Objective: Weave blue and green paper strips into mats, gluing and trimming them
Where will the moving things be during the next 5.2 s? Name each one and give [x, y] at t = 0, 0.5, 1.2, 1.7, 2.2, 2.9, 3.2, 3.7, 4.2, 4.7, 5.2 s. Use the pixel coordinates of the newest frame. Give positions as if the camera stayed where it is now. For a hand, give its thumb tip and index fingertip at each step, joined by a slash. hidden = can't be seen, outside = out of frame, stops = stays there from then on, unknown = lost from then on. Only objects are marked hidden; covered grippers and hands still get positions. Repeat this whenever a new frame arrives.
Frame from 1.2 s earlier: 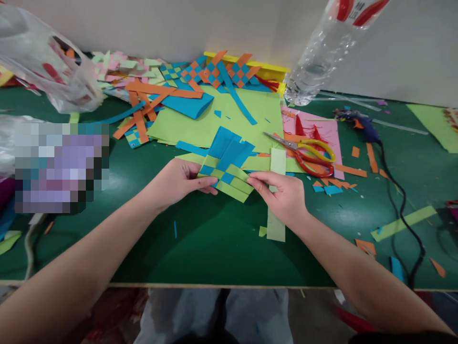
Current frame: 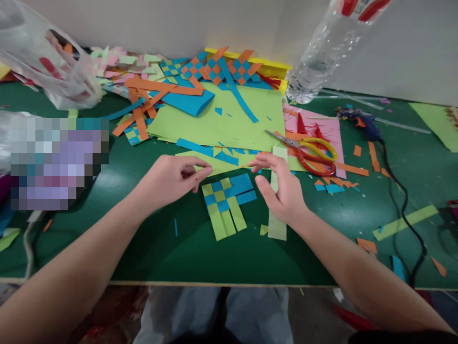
blue and green woven paper mat: [226, 199] [226, 201] [227, 208] [229, 206] [228, 207] [228, 208] stops
left hand: [212, 173]/[209, 175] [213, 186]/[207, 186] [203, 207]/[198, 198] [205, 203]/[208, 184] [208, 206]/[212, 185] [212, 210]/[219, 188] [212, 210]/[218, 188] [212, 211]/[218, 188] [210, 208]/[214, 186] [215, 223]/[216, 186] [215, 224]/[217, 192]
right hand: [257, 178]/[254, 160] [238, 199]/[232, 183] [231, 225]/[230, 189] [245, 205]/[256, 208] [236, 226]/[230, 188] [244, 215]/[243, 199] [243, 220]/[242, 200] [242, 221]/[238, 198] [243, 222]/[236, 195] [242, 223]/[241, 195] [242, 225]/[240, 195]

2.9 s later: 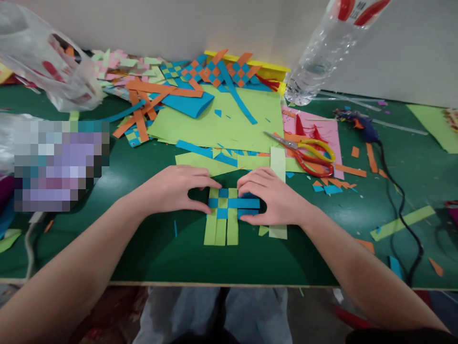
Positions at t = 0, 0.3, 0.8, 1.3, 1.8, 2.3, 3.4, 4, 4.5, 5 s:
blue and green woven paper mat: [228, 209] [228, 209] [227, 210] [227, 210] [227, 211] [227, 211] [228, 211] [229, 203] [227, 210] [227, 199]
left hand: [212, 211]/[218, 189] [211, 211]/[218, 189] [211, 211]/[217, 190] [209, 209]/[213, 188] [214, 224]/[216, 188] [214, 225]/[217, 193] [219, 207]/[219, 188] outside outside [257, 313]/[258, 319]
right hand: [243, 216]/[242, 200] [242, 221]/[241, 201] [241, 221]/[237, 199] [242, 223]/[236, 196] [241, 224]/[240, 196] [241, 225]/[239, 196] [240, 224]/[239, 196] [240, 220]/[239, 197] [239, 221]/[238, 197] [239, 217]/[238, 197]

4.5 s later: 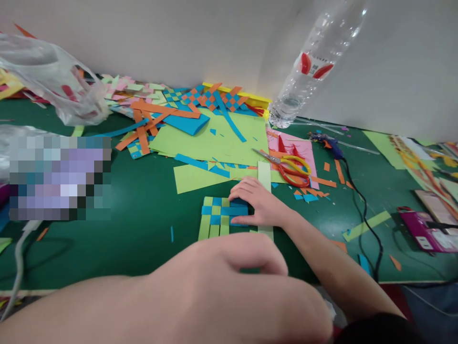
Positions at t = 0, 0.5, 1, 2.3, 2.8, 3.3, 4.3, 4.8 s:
blue and green woven paper mat: [220, 216] [221, 205] [220, 217] stops
left hand: [269, 335]/outside [246, 278]/[247, 284] [209, 194]/[208, 194] [211, 218]/[213, 198] [210, 226]/[212, 196] [211, 227]/[207, 199] [204, 187]/[200, 187] [203, 186]/[200, 189]
right hand: [231, 225]/[230, 203] [232, 221]/[230, 204] [231, 225]/[229, 202] [232, 214]/[236, 206] [231, 214]/[235, 206] [231, 214]/[235, 205] [281, 160]/[278, 167] [335, 138]/[341, 137]

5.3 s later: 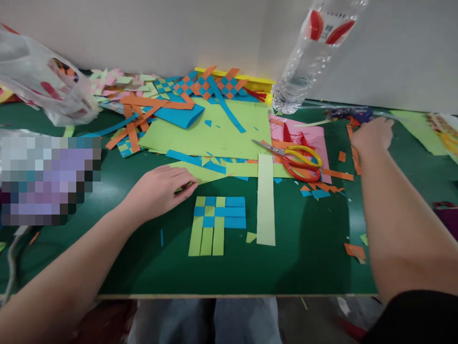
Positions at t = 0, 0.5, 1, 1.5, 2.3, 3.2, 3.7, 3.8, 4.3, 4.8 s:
blue and green woven paper mat: [214, 218] [214, 218] [214, 218] [214, 218] [214, 218] [212, 233] [206, 223] [205, 223] stops
dark blue hot glue gun: [358, 115] [325, 90] [263, 134] [248, 148] [265, 146] [275, 137] [281, 136] [279, 136] [251, 156] [241, 168]
left hand: [195, 186]/[193, 188] [195, 186]/[193, 188] [183, 175]/[184, 180] [184, 173]/[190, 173] [197, 190]/[196, 190] [227, 210]/[252, 213] [213, 206]/[231, 212] [206, 207]/[223, 211] [187, 204]/[204, 199] [185, 204]/[192, 209]
right hand: [357, 112]/[370, 121] [336, 114]/[329, 111] [273, 154]/[275, 140] [261, 167]/[264, 153] [264, 169]/[277, 146] [272, 162]/[288, 141] [276, 159]/[293, 138] [275, 161]/[290, 138] [261, 174]/[264, 149] [256, 183]/[252, 159]

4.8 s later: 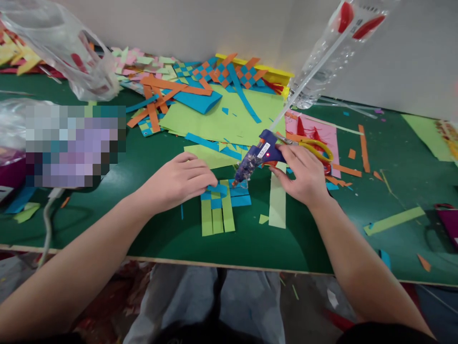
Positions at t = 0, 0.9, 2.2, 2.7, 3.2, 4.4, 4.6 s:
dark blue hot glue gun: [262, 153] [257, 158] [258, 158] [261, 155] [273, 151] [295, 140] [299, 137]
left hand: [207, 182]/[213, 187] [211, 185]/[213, 189] [210, 185]/[211, 188] [210, 186]/[211, 189] [210, 187]/[211, 189] [210, 188]/[222, 194] [211, 188]/[222, 194]
right hand: [273, 169]/[272, 145] [271, 171]/[267, 150] [274, 170]/[270, 150] [276, 170]/[276, 147] [285, 164]/[284, 144] [302, 155]/[305, 136] [304, 153]/[310, 134]

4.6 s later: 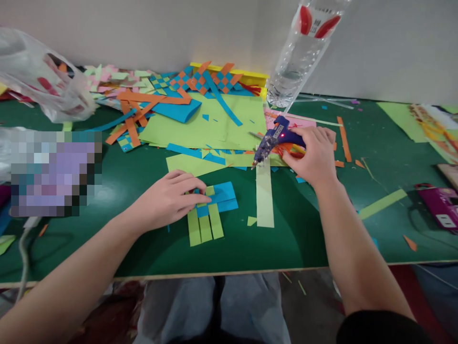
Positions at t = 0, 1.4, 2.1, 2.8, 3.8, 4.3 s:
dark blue hot glue gun: [277, 136] [310, 112] [307, 116] stops
red and yellow handled scissors: [291, 150] [291, 150] [285, 147] [287, 147] [265, 179] [262, 181]
left hand: [195, 196]/[208, 201] [195, 196]/[205, 198] [195, 194]/[205, 193] [200, 193]/[201, 192] [200, 195]/[195, 194] [201, 196]/[196, 196]
right hand: [284, 150]/[287, 132] [300, 119]/[320, 117] [293, 156]/[292, 146] [300, 157]/[297, 142] [277, 177]/[271, 167] [274, 178]/[268, 171]

